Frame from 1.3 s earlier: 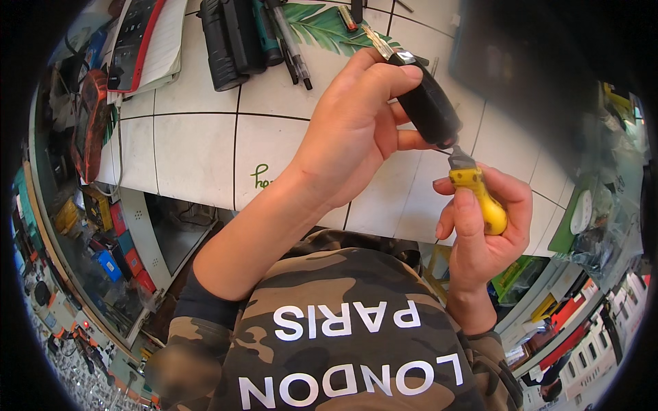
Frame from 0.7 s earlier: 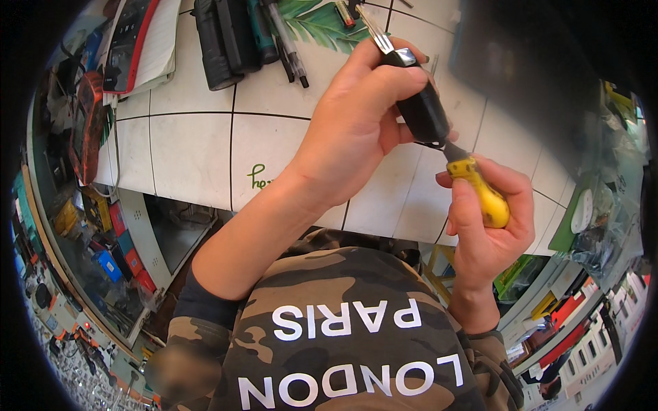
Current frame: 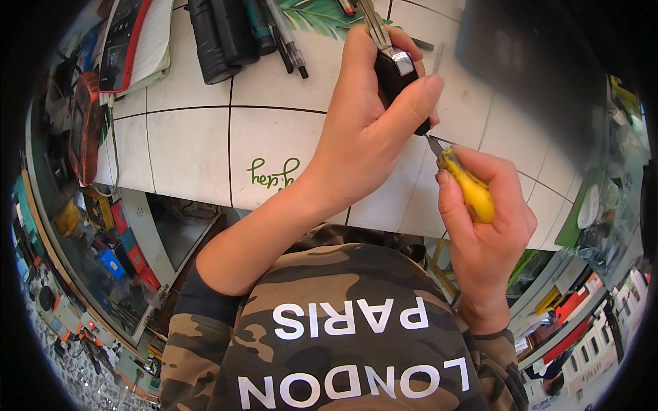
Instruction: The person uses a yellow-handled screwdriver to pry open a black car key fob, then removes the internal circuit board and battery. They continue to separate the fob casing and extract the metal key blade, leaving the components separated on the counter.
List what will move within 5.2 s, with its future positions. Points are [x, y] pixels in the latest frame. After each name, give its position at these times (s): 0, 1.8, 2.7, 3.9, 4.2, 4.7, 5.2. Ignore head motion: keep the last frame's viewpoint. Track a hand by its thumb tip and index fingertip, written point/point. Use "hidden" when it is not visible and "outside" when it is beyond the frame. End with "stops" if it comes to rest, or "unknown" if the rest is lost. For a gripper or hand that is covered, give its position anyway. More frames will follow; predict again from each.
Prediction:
black car key fob: [401, 87] [386, 82] [414, 79] [409, 55] [403, 54] [444, 68] [453, 91]
yellow-handled pry screwdriver: [466, 185] [468, 172] [473, 196] [470, 172] [467, 171] [513, 109] [510, 105]
left hand: [436, 88]/[414, 53] [391, 42]/[389, 32] [385, 16]/[430, 24] [408, 7]/[402, 3] [400, 8]/[395, 11] outside/[445, 39] [426, 87]/outside
right hand: [442, 179]/[458, 156] [443, 162]/[459, 145] [455, 179]/[472, 151] [445, 144]/[471, 125] [437, 146]/[463, 126] [476, 105]/[517, 50] [507, 105]/[491, 63]

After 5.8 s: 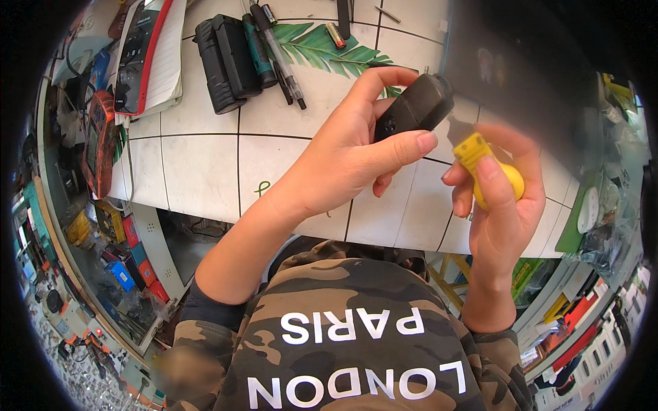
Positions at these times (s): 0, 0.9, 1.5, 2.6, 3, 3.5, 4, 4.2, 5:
black car key fob: [413, 111] [411, 119] [405, 124] [414, 134] [412, 128] [416, 136] [423, 149] [419, 158] [414, 124]
yellow-handled pry screwdriver: [485, 166] [484, 191] [477, 194] [486, 191] [492, 169] [524, 174] [510, 186] [495, 191] [450, 172]
left hand: [433, 137]/[421, 91] [429, 146]/[414, 95] [419, 145]/[404, 93] [406, 147]/[405, 116] [391, 134]/[403, 106] [408, 133]/[408, 113] [400, 133]/[398, 125] [402, 124]/[402, 122] [392, 86]/[402, 83]
right hand: [485, 157]/[476, 126] [468, 179]/[476, 142] [446, 182]/[463, 154] [464, 176]/[472, 143] [465, 162]/[469, 131] [499, 166]/[502, 126] [485, 182]/[481, 148] [481, 187]/[473, 153] [424, 158]/[431, 119]

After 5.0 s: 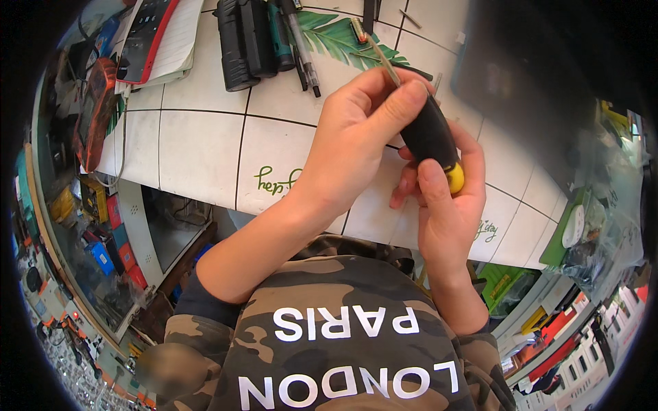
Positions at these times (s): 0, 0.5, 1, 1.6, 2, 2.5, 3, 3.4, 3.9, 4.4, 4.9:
black car key fob: [426, 125] [389, 123] [387, 131] [385, 130] [379, 129] [379, 135] [363, 121] [377, 131] [370, 127] [361, 117] [353, 102]
yellow-handled pry screwdriver: [453, 175] [445, 181] [428, 190] [423, 191] [430, 190] [437, 194] [425, 197] [422, 197] [414, 193] [413, 178] [419, 181]
left hand: [413, 86]/[418, 85] [370, 64]/[415, 75] [376, 73]/[415, 84] [375, 70]/[412, 86] [369, 80]/[391, 86] [369, 84]/[398, 92] [335, 61]/[380, 74] [373, 86]/[392, 85] [370, 80]/[389, 80] [349, 63]/[381, 71] [339, 47]/[363, 59]
right hand: [432, 158]/[439, 123] [418, 179]/[428, 156] [397, 178]/[420, 152] [398, 177]/[415, 151] [407, 186]/[412, 163] [412, 185]/[421, 166] [402, 190]/[407, 170] [398, 187]/[403, 171] [384, 183]/[397, 172] [386, 175]/[390, 159] [393, 177]/[399, 161]

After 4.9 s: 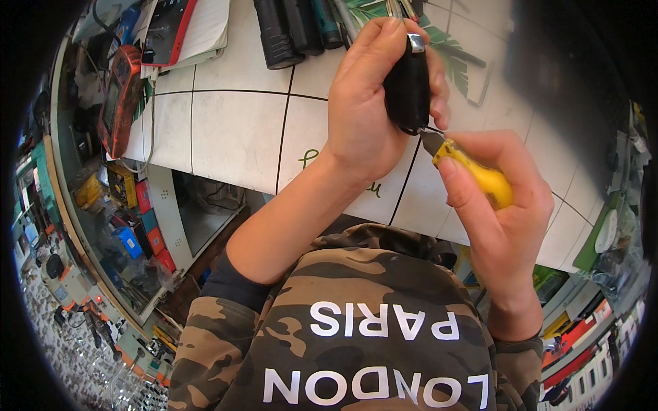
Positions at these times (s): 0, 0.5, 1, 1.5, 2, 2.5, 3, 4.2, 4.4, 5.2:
black car key fob: [407, 84] [413, 89] [421, 94] [423, 97] [419, 96] [425, 86] [438, 71] [452, 59] [461, 55] [454, 53]
yellow-handled pry screwdriver: [475, 173] [480, 174] [481, 177] [469, 175] [455, 173] [473, 162] [495, 156] [542, 150] [528, 165] [508, 169]
left hand: [390, 26]/[416, 40] [405, 24]/[425, 40] [403, 36]/[427, 45] [418, 34]/[431, 47] [407, 19]/[428, 34] [408, 18]/[434, 31] [428, 11]/[448, 30] [436, 7]/[453, 15] [450, 14]/[487, 40] outside/[431, 5]
right hand: [449, 166]/[454, 150] [454, 166]/[459, 150] [454, 169]/[461, 157] [440, 165]/[448, 150] [441, 157]/[433, 159] [451, 152]/[449, 148] [485, 122]/[466, 129] [539, 116]/[513, 99] [517, 143]/[505, 117] [481, 155]/[496, 130]

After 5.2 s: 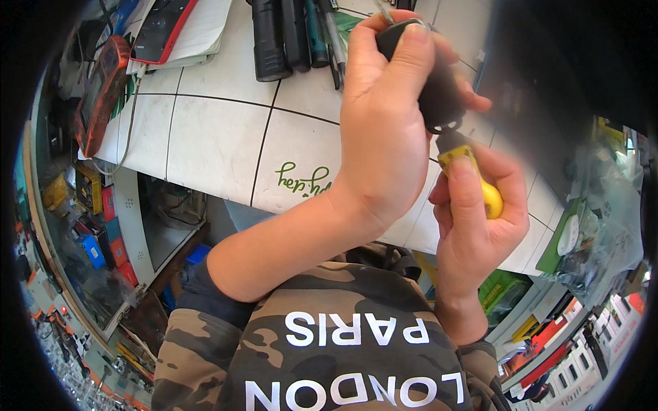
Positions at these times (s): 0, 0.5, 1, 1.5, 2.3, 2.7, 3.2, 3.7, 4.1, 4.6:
black car key fob: [432, 80] [410, 77] [418, 82] [426, 97] [435, 90] [445, 85] [438, 75] [440, 78] [449, 101] [451, 115]
yellow-handled pry screwdriver: [472, 180] [445, 179] [448, 180] [470, 194] [469, 178] [474, 187] [485, 181] [481, 188] [503, 188] [498, 186]
left hand: [411, 20]/[417, 37] [432, 23]/[403, 26] [440, 27]/[415, 31] [435, 38]/[437, 59] [455, 38]/[435, 48] [470, 23]/[444, 30] [479, 57]/[426, 33] [493, 59]/[434, 33] [485, 84]/[454, 59] [466, 55]/[466, 70]
right hand: [448, 168]/[462, 147] [416, 156]/[436, 142] [423, 166]/[432, 151] [437, 178]/[460, 158] [436, 162]/[455, 145] [446, 163]/[468, 152] [469, 162]/[476, 149] [456, 173]/[468, 157] [479, 180]/[492, 159] [476, 171]/[486, 155]

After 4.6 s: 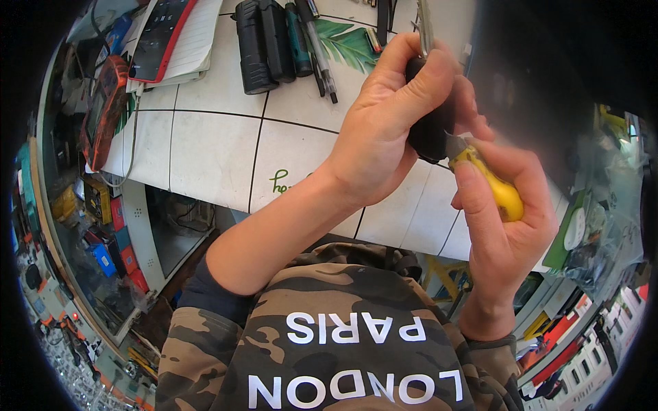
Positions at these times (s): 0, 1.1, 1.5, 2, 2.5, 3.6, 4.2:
black car key fob: [432, 113] [406, 113] [407, 116] [407, 114] [404, 89] [379, 115] [432, 115]
yellow-handled pry screwdriver: [488, 183] [455, 167] [456, 170] [447, 172] [470, 134] [454, 151] [454, 151]
left hand: [439, 51]/[445, 66] [415, 69]/[430, 78] [420, 72]/[433, 79] [419, 67]/[431, 77] [385, 43]/[405, 31] [360, 55]/[449, 93] [396, 73]/[432, 106]
right hand: [464, 168]/[474, 152] [426, 156]/[435, 141] [424, 159]/[440, 140] [422, 158]/[432, 137] [420, 152]/[488, 86] [455, 168]/[473, 125] [458, 140]/[454, 103]

